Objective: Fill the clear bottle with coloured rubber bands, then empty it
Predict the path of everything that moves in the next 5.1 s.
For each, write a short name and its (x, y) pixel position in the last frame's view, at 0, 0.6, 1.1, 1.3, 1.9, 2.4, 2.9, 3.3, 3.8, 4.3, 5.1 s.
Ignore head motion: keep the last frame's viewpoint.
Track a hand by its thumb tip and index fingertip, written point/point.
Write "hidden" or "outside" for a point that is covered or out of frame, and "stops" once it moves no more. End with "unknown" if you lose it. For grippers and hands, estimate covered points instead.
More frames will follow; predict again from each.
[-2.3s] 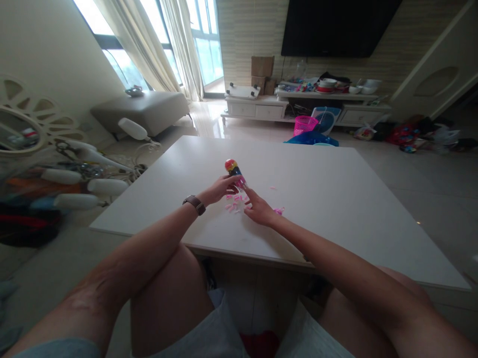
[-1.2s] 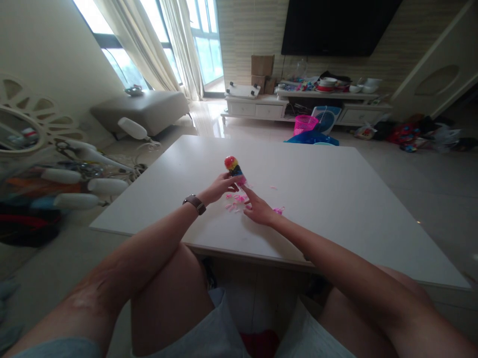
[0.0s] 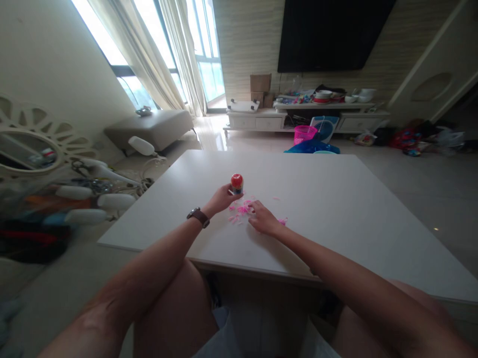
clear bottle: (237, 186) (239, 188) (239, 183) (240, 184) (233, 178) (232, 177) (239, 185) (233, 182) (236, 184) (235, 183) (232, 181)
left hand: (244, 195)/(241, 193) (246, 197)/(242, 195) (246, 192)/(243, 192) (248, 192)/(245, 191) (243, 182)/(241, 183) (242, 182)/(240, 183) (243, 187)/(245, 192) (240, 184)/(241, 189) (243, 188)/(244, 193) (241, 186)/(242, 191) (239, 184)/(239, 188)
right hand: (252, 219)/(246, 208) (252, 209)/(250, 212) (252, 212)/(251, 210) (250, 212)/(250, 208) (249, 215)/(244, 195) stops

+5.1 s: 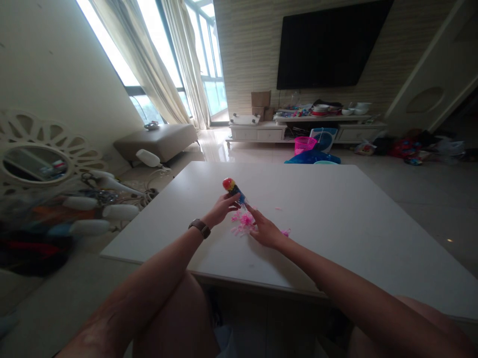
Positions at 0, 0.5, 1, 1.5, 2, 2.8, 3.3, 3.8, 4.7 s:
clear bottle: (235, 192) (237, 193) (244, 197) (240, 194) (234, 190) (233, 191) (242, 196) (236, 192) (233, 191)
left hand: (241, 195)/(241, 198) (244, 197)/(244, 200) (249, 203)/(250, 206) (245, 198)/(245, 201) (241, 194)/(241, 197) (240, 193)/(240, 196) (249, 201)/(249, 206) (242, 194)/(241, 199) (240, 193)/(239, 197)

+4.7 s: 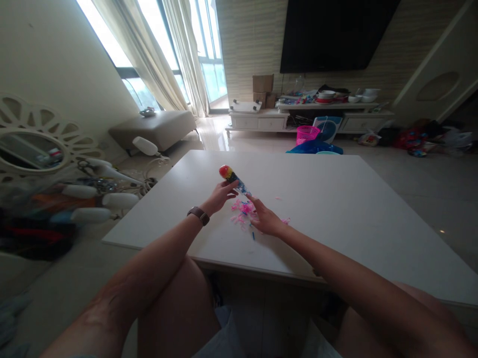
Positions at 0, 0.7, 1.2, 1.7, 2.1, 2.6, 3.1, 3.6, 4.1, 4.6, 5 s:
clear bottle: (233, 180) (246, 186) (245, 185) (256, 191) (261, 190) (261, 191) (262, 196) (262, 195) (265, 195) (264, 196) (262, 188)
left hand: (240, 182)/(239, 186) (251, 197)/(249, 192) (252, 196)/(249, 190) (256, 210)/(257, 195) (250, 214)/(253, 197) (251, 214)/(254, 198) (249, 216)/(254, 206) (250, 216)/(254, 208) (250, 216)/(253, 209) (250, 216)/(252, 210) (247, 217)/(253, 205)
right hand: (253, 219)/(247, 195) (254, 207)/(255, 191) (253, 200)/(254, 185) (255, 192)/(260, 184) (259, 190)/(266, 178) (258, 191)/(266, 180) (259, 195)/(262, 189) (260, 196)/(263, 190) (262, 196)/(265, 190) (260, 195)/(264, 190) (259, 188)/(263, 182)

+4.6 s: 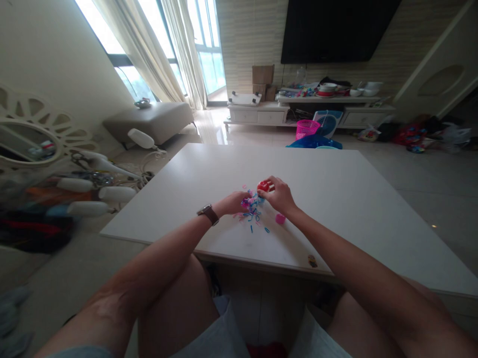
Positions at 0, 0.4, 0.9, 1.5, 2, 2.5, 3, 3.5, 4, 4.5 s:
clear bottle: (263, 190) (261, 182) (254, 186) (254, 184) (253, 188) (254, 188) (254, 189) (253, 184) (254, 191) (255, 191)
right hand: (259, 189)/(263, 184) (258, 181)/(261, 175) (250, 187)/(253, 181) (251, 186)/(253, 178) (251, 189)/(252, 181) (252, 189)/(252, 181) (252, 191)/(251, 182) (251, 190)/(251, 178) (253, 192)/(251, 183) (253, 192)/(251, 182)

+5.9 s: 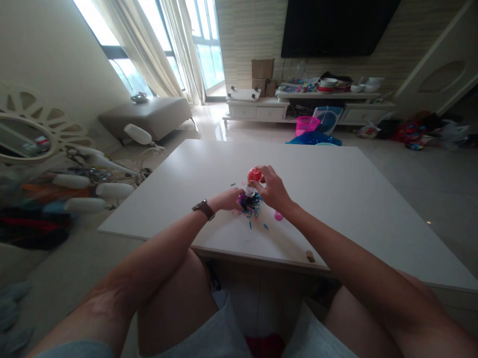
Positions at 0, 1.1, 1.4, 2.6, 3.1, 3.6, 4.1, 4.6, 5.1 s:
right hand: (252, 182)/(252, 172) (251, 187)/(250, 176) (254, 182)/(254, 169) (253, 183)/(252, 168) (255, 176)/(255, 161) (254, 181)/(252, 168) (253, 185)/(251, 173) (254, 187)/(252, 176) (256, 184)/(254, 172)

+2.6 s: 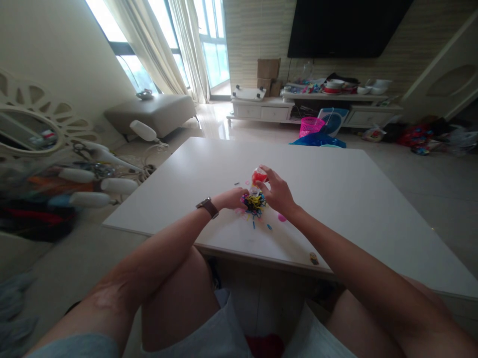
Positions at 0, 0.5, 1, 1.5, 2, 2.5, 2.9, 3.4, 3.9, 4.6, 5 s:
clear bottle: (259, 179) (261, 174) (258, 180) (258, 183) (257, 186) (261, 179) (258, 182) (270, 174) (267, 174) (266, 174) (272, 171)
left hand: (246, 208)/(248, 199) (246, 208)/(250, 198) (246, 208)/(250, 201) (247, 208)/(250, 201) (246, 208)/(250, 200) (247, 208)/(250, 200) (246, 206)/(249, 200) (254, 189)/(252, 189) (255, 178)/(255, 181) (256, 180)/(255, 184) (253, 187)/(248, 190)
right hand: (258, 183)/(258, 168) (262, 176)/(261, 161) (260, 181)/(258, 168) (259, 184)/(257, 173) (259, 187)/(257, 175) (261, 184)/(260, 172) (260, 186)/(259, 173) (278, 167)/(282, 163) (278, 167)/(283, 170) (277, 168)/(282, 167) (280, 168)/(287, 162)

